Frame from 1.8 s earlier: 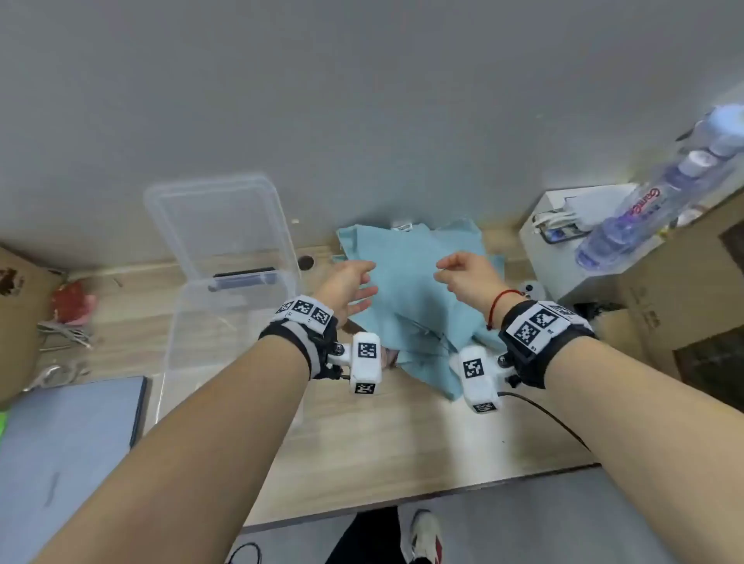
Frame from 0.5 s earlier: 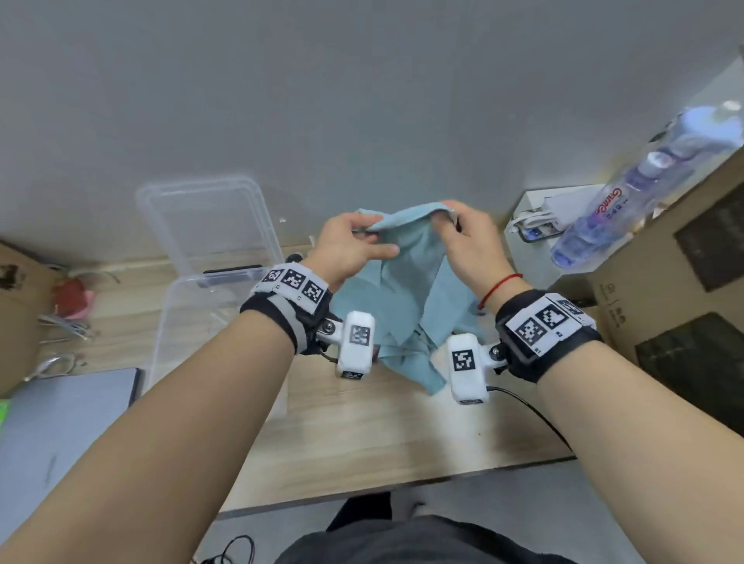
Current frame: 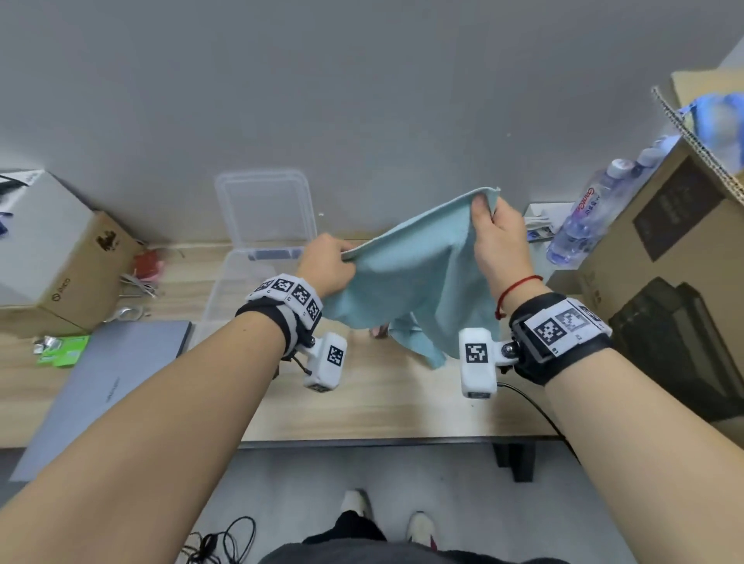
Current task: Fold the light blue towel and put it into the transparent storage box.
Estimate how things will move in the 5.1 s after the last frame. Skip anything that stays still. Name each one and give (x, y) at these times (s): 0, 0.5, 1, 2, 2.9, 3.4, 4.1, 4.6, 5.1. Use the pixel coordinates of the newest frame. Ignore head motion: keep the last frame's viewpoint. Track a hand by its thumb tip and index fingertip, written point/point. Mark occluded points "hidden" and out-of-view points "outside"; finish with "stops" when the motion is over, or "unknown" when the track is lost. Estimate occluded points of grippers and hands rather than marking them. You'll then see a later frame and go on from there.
light blue towel: (421, 270) (390, 336) (374, 330) (395, 421) (388, 409) (396, 408) (403, 399) (402, 397) (354, 395)
left hand: (342, 267)/(352, 273) (307, 302)/(285, 318) (287, 255)/(274, 284) (325, 384)/(313, 412) (320, 380)/(309, 395) (355, 386)/(335, 363) (410, 429)/(401, 373) (400, 423)/(395, 370) (336, 405)/(338, 398)
right hand: (476, 196)/(477, 221) (485, 304)/(487, 329) (481, 284)/(475, 303) (479, 411)/(476, 422) (462, 376)/(465, 389) (444, 381)/(464, 373) (453, 411)/(471, 415) (456, 380)/(460, 382) (359, 382)/(363, 382)

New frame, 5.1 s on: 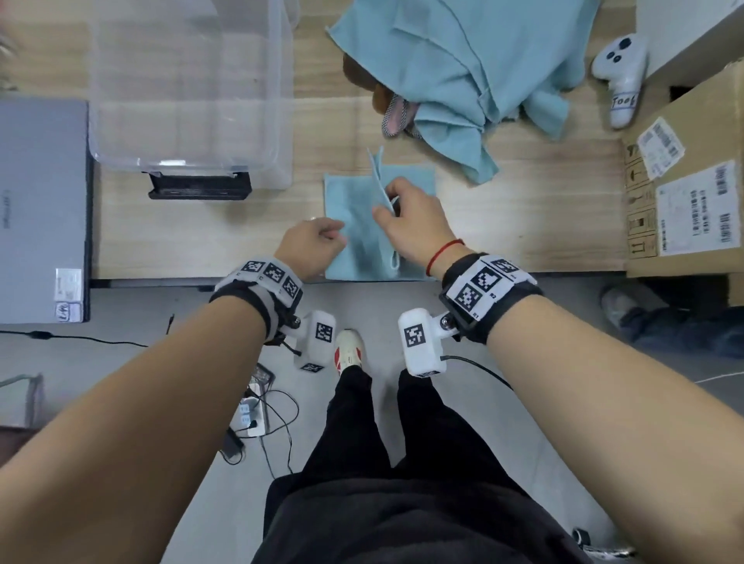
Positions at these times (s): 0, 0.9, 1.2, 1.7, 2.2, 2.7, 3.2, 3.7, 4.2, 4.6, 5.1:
light blue towel: (370, 223) (377, 218) (378, 221) (382, 223) (389, 222) (386, 225) (390, 218) (391, 216) (382, 216) (390, 223) (402, 249)
left hand: (341, 235)/(342, 225) (331, 229)/(334, 221) (343, 240)/(328, 217) (340, 234)/(320, 218) (345, 296)/(360, 242) (357, 242)/(347, 248) (356, 212)/(349, 219) (353, 203)/(326, 220) (352, 201)/(328, 221) (353, 208)/(330, 201) (365, 231)/(353, 231)
right hand: (377, 205)/(384, 206) (379, 274)/(387, 225) (400, 272)/(396, 236) (431, 296)/(407, 235) (429, 269)/(417, 253) (438, 231)/(440, 230) (442, 199)/(445, 211) (445, 193)/(455, 188) (389, 233)/(392, 197) (424, 229)/(432, 197) (442, 248)/(450, 230)

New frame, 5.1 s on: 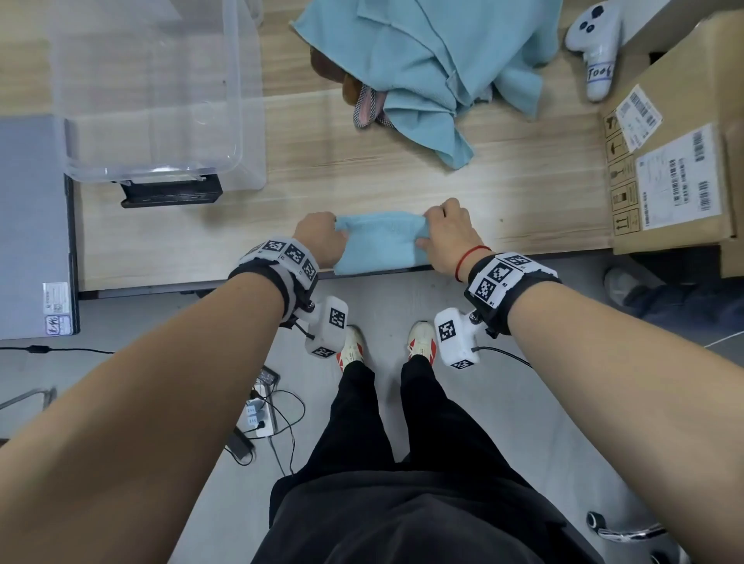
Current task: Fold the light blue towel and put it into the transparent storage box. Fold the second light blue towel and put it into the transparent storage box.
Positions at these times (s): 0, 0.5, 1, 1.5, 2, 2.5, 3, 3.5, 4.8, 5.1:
light blue towel: (381, 242) (388, 195) (275, 71) (150, 25) (203, 66) (196, 49) (217, 66) (215, 60) (183, 50) (183, 50)
light blue towel: (442, 42) (442, 42) (442, 42) (442, 42) (442, 42) (442, 42) (442, 42) (442, 42) outside outside
left hand: (341, 226)/(331, 227) (342, 201)/(332, 191) outside/(183, 43) outside (115, 19)/(126, 36) (96, 2)/outside (151, 78)/(180, 56) (144, 34)/(179, 32) outside outside
right hand: (420, 238)/(429, 219) (434, 188)/(432, 164) outside/(317, 10) outside outside/(217, 11) outside (230, 73)/(213, 41) (212, 26)/(211, 30) outside outside

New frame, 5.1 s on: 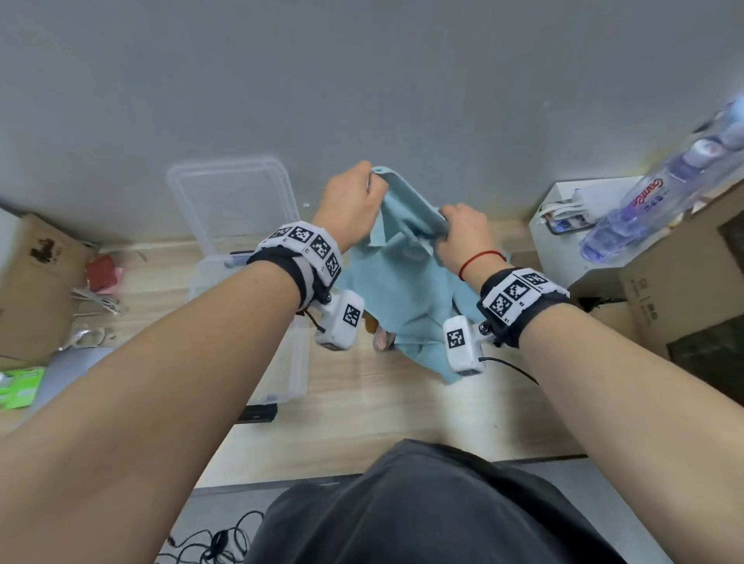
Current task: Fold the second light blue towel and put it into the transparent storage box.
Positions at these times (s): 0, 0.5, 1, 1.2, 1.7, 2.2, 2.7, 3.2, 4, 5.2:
light blue towel: (401, 244) (390, 328) (395, 370) (392, 346) (417, 371) (409, 421) (408, 405) (406, 387) (404, 387) (399, 404)
left hand: (373, 180)/(367, 196) (312, 334)/(324, 313) (291, 332)/(311, 325) (310, 293)/(311, 299) (356, 367)/(345, 379) (372, 451)/(346, 464) (343, 386)/(342, 394) (340, 354)/(339, 359) (421, 432)/(404, 404) (405, 463)/(391, 425)
right hand: (442, 238)/(440, 231) (471, 311)/(461, 318) (496, 315)/(495, 329) (500, 287)/(496, 302) (508, 381)/(510, 405) (491, 442)/(495, 455) (487, 378)/(483, 381) (472, 351)/(472, 350) (463, 429)/(478, 429) (465, 415)/(465, 423)

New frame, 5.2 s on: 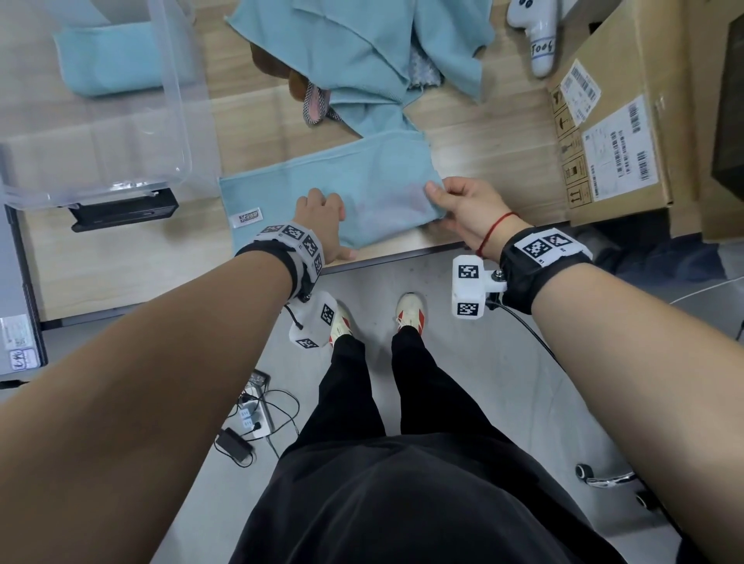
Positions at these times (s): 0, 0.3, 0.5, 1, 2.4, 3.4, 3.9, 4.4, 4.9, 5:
light blue towel: (346, 193) (344, 192) (340, 192) (342, 192) (348, 200) (352, 195) (383, 203) (326, 225) (318, 206) (317, 206)
left hand: (357, 254)/(338, 217) (353, 256)/(338, 219) (351, 257)/(338, 219) (352, 255)/(338, 220) (338, 185)/(329, 157) (364, 208)/(348, 183) (380, 221)/(369, 196) (313, 243)/(296, 226) (260, 178)/(286, 212) (273, 184)/(285, 211)
right hand: (426, 188)/(426, 197) (428, 205)/(437, 212) (417, 189)/(427, 196) (471, 213)/(459, 200) (422, 155)/(433, 149) (410, 176)/(425, 177) (453, 192)/(454, 179) (339, 206)/(341, 210) (292, 244)/(305, 243) (285, 243)/(297, 247)

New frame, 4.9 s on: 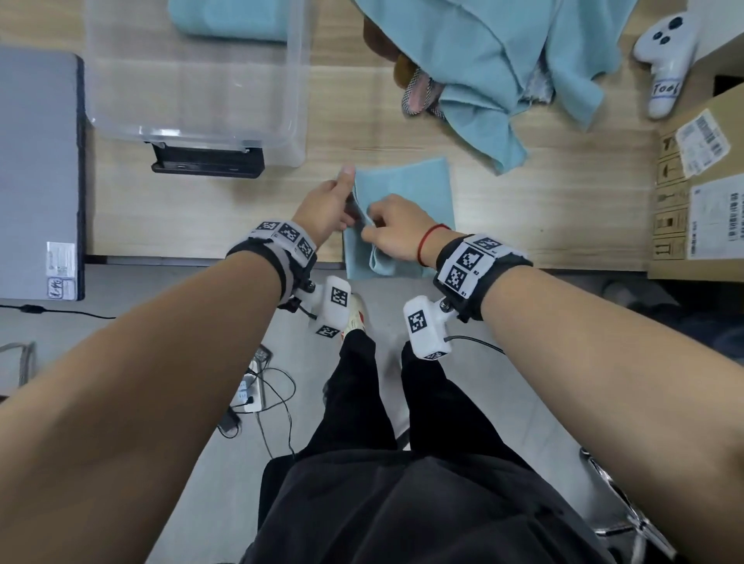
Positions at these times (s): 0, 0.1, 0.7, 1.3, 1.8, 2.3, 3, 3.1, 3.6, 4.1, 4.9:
light blue towel: (401, 200) (401, 199) (396, 215) (398, 213) (411, 207) (407, 199) (408, 190) (408, 190) (403, 190) (410, 210) (446, 228)
left hand: (351, 158)/(359, 198) (363, 167)/(361, 197) (363, 194)/(334, 180) (367, 253)/(368, 232) (371, 249)/(381, 227) (380, 226)/(367, 211) (364, 167)/(348, 195) (364, 167)/(348, 194) (366, 166)/(348, 196) (378, 181)/(348, 191) (421, 227)/(416, 204)
right hand: (365, 233)/(382, 235) (358, 230)/(370, 237) (415, 246)/(413, 211) (432, 270)/(409, 247) (440, 236)/(435, 235) (444, 219)/(454, 225) (453, 161)/(465, 190) (452, 162)/(465, 190) (436, 162)/(432, 145) (437, 223)/(446, 175) (467, 250)/(476, 206)

